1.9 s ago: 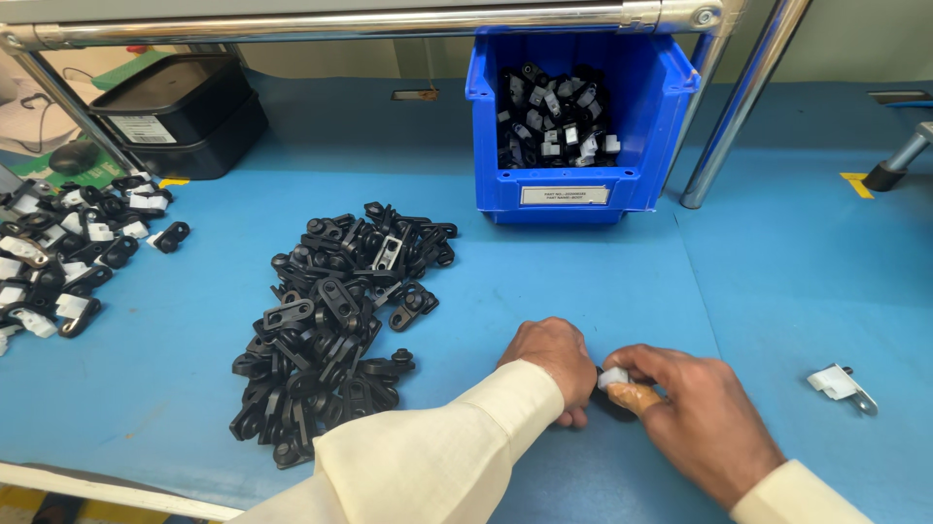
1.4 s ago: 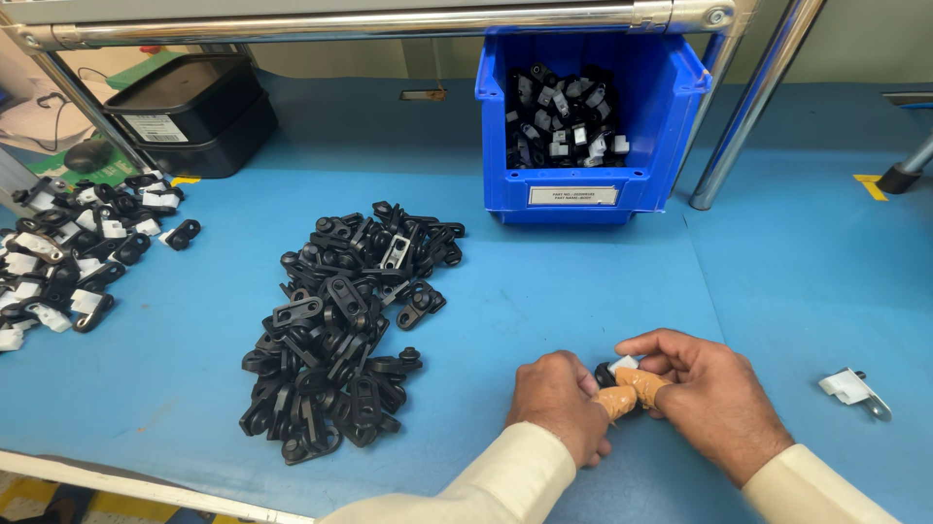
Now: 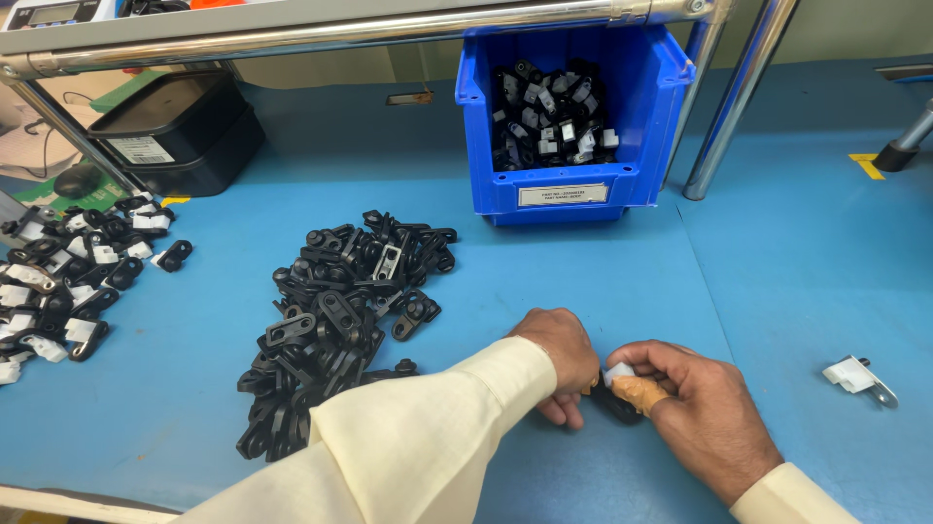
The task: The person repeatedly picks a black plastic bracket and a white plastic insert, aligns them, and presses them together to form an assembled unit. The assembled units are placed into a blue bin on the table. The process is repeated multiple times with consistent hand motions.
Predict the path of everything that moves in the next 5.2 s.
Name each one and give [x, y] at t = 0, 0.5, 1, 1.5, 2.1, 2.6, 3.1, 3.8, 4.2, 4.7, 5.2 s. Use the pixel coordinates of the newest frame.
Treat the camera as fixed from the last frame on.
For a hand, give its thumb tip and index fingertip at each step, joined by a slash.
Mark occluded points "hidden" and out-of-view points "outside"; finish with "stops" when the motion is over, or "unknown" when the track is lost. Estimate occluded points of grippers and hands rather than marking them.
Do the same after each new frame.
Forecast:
black plastic bracket: [615, 402] [614, 398] [604, 378] [615, 390] [601, 376] [611, 389] [604, 376] [601, 382] [591, 358] [599, 380] [601, 369]
white plastic insert with metal tab: [618, 374] [618, 363] [614, 367] [616, 368] [613, 367] [616, 362] [613, 357] [605, 367] [608, 351] [606, 360] [623, 371]
left hand: [584, 371]/[582, 389] [593, 376]/[579, 387] [593, 400]/[593, 399] [586, 385]/[599, 390] [612, 399]/[592, 414] [581, 389]/[595, 391] [577, 370]/[589, 358] [581, 394]/[581, 383] [594, 381]/[584, 358] [597, 368]/[581, 343] [614, 372]/[603, 341]
right hand: [619, 379]/[612, 363] [609, 366]/[615, 353] [633, 363]/[615, 349] [623, 366]/[620, 353] [615, 371]/[608, 341] [613, 366]/[615, 348] [615, 365]/[612, 335] [624, 360]/[611, 347] [622, 348]/[612, 341] [623, 363]/[604, 339] [632, 351]/[618, 357]

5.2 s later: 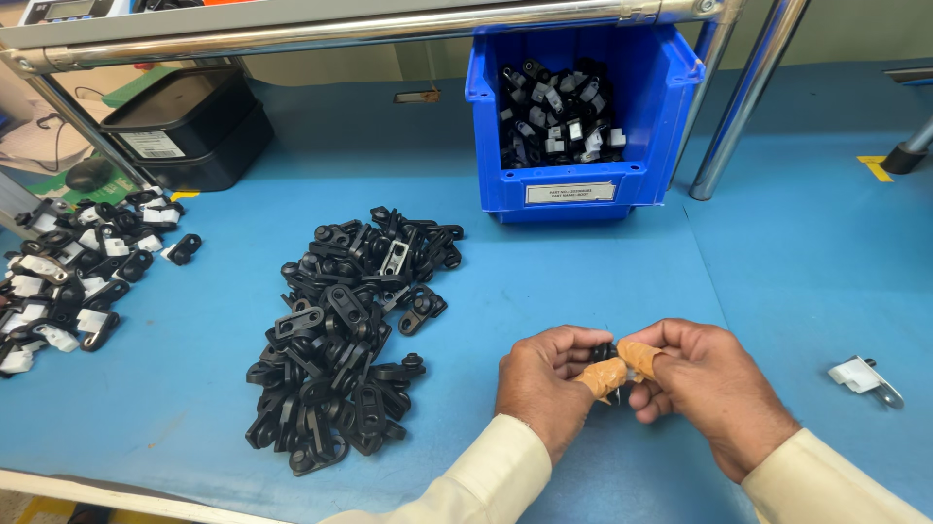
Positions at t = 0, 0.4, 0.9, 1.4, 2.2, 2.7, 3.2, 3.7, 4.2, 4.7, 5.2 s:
black plastic bracket: [605, 367] [596, 367] [605, 355] [606, 368] [583, 396] [590, 392] [590, 391] [589, 392] [596, 391] [590, 378] [578, 366]
white plastic insert with metal tab: [627, 370] [616, 369] [627, 351] [622, 355] [613, 384] [631, 370] [603, 370] [593, 377] [590, 362] [588, 359] [592, 353]
left hand: [619, 370]/[608, 339] [605, 377]/[596, 347] [607, 383]/[606, 341] [587, 369]/[610, 341] [568, 399]/[569, 371] [568, 380]/[561, 381] [577, 394]/[562, 403] [560, 380]/[569, 396] [571, 385]/[559, 377] [574, 393]/[570, 391] [562, 370]/[567, 366]
right hand: [636, 349]/[622, 356] [622, 358]/[612, 354] [638, 377]/[647, 327] [627, 373]/[627, 354] [610, 403]/[615, 367] [633, 387]/[636, 361] [600, 385]/[606, 351] [597, 387]/[586, 357] [585, 375]/[587, 341] [601, 362]/[584, 347] [591, 363]/[588, 341]

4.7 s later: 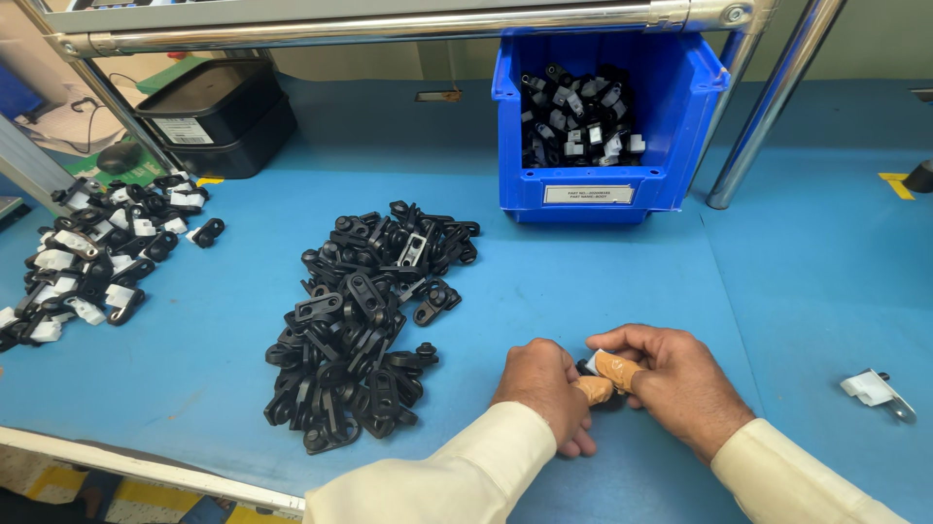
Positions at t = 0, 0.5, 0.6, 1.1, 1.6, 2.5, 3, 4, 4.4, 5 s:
black plastic bracket: [598, 380] [586, 367] [587, 369] [601, 372] [575, 364] [583, 374] [602, 368] [611, 373] [625, 376] [619, 360]
white plastic insert with metal tab: [596, 361] [601, 355] [600, 356] [613, 372] [583, 353] [584, 368] [595, 356] [609, 373] [622, 376] [619, 358]
left hand: [581, 393]/[578, 392] [570, 369]/[576, 367] [573, 379]/[576, 370] [590, 392]/[595, 384] [594, 382]/[578, 339] [592, 395]/[588, 356] [599, 382]/[586, 342] [603, 391]/[616, 358] [596, 384]/[609, 360] [612, 365]/[609, 363]
right hand: [609, 365]/[593, 350] [599, 365]/[597, 343] [594, 363]/[600, 347] [626, 357]/[613, 354] [621, 349]/[617, 344] [618, 387]/[606, 362] [655, 402]/[630, 374] [639, 352]/[632, 364] [646, 347]/[638, 365] [662, 330]/[643, 361]

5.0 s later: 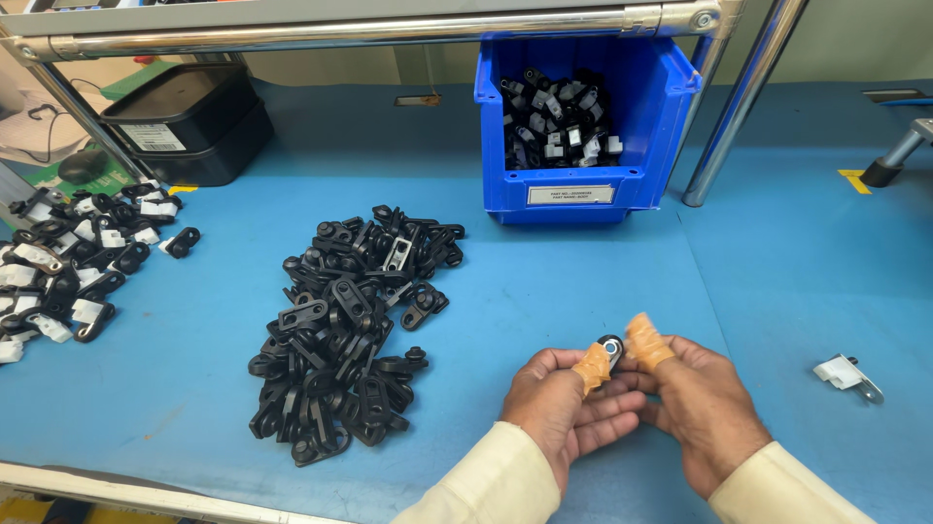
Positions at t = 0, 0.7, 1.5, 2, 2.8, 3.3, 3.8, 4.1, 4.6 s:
black plastic bracket: [605, 357] [606, 346] [595, 346] [614, 348] [609, 355] [603, 358] [608, 347] [587, 364] hidden
left hand: [599, 362]/[595, 360] [596, 362]/[597, 354] [594, 343]/[589, 351] [598, 364]/[602, 351] [588, 367]/[598, 360] [579, 361]/[604, 364] [614, 372]/[595, 338] [583, 377]/[575, 353] [483, 358]/[484, 348]
right hand: [645, 326]/[628, 357] [629, 348]/[614, 361] [642, 370]/[628, 331] [637, 345]/[626, 340] [637, 330]/[619, 341] [622, 360]/[620, 347] [641, 338]/[624, 337] [611, 344]/[599, 353] [788, 336]/[815, 321]

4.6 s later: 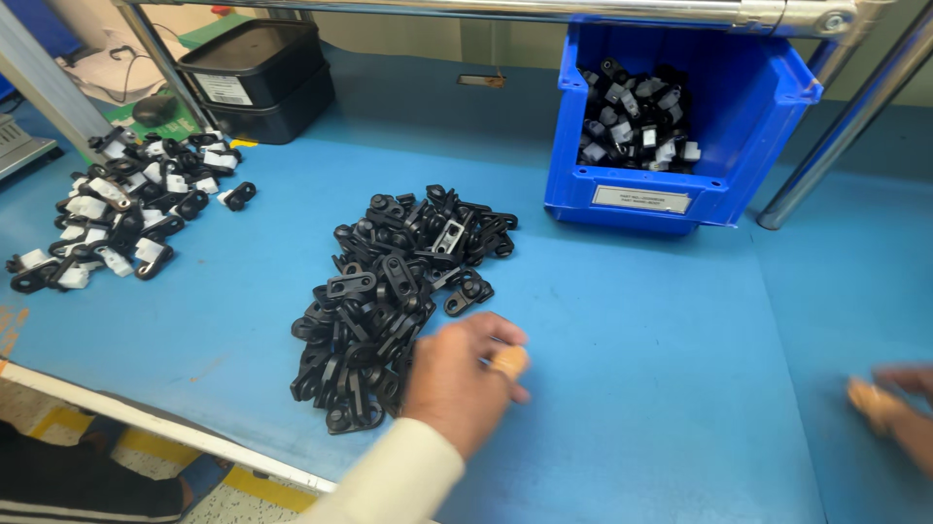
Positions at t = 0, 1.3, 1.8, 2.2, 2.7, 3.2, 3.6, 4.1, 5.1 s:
black plastic bracket: [461, 298] [610, 386] [662, 409] [654, 413] [646, 404] [639, 404] [645, 406] [634, 390] [643, 392]
white plastic insert with metal tab: hidden [685, 381] [680, 381] [669, 390] [661, 397] [655, 400] [648, 383] [649, 375] [647, 370]
left hand: [519, 353]/[520, 344] [593, 378]/[600, 350] [646, 395]/[620, 381] [637, 388]/[616, 407] [618, 386]/[620, 411] [623, 376]/[628, 392] [606, 358]/[621, 348] [617, 420]/[616, 416] [611, 383]/[622, 388]
right hand: [844, 380]/[877, 368] [672, 388]/[689, 361] [673, 393]/[679, 367] [672, 415]/[676, 369] [667, 423]/[663, 378] [675, 418]/[650, 380] [649, 389]/[651, 356] [655, 388]/[645, 358] [643, 375]/[640, 358]

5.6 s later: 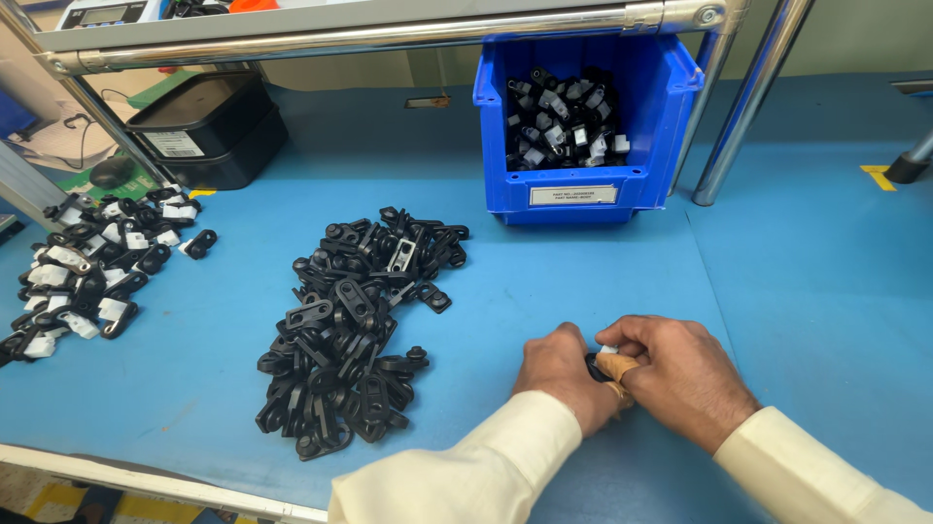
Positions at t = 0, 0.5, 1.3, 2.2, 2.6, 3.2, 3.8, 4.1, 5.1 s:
black plastic bracket: [599, 368] [608, 376] [599, 374] [598, 370] [606, 380] [613, 378] [607, 367] [601, 370] [620, 364]
white plastic insert with metal tab: [608, 352] [607, 354] [607, 348] [607, 350] [604, 365] [612, 373] [604, 363] [597, 364] [624, 364]
left hand: [629, 395]/[583, 365] [598, 389]/[588, 401] [583, 366]/[589, 379] [617, 380]/[588, 375] [608, 394]/[593, 354] [620, 398]/[613, 361] [614, 390]/[597, 346] [601, 387]/[583, 351] [600, 390]/[606, 366]
right hand: [604, 359]/[606, 344] [611, 361]/[605, 345] [612, 359]/[606, 334] [615, 366]/[604, 342] [643, 362]/[629, 379] [657, 395]/[632, 367] [654, 403]/[633, 384] [641, 379]/[626, 391] [647, 350]/[637, 362]

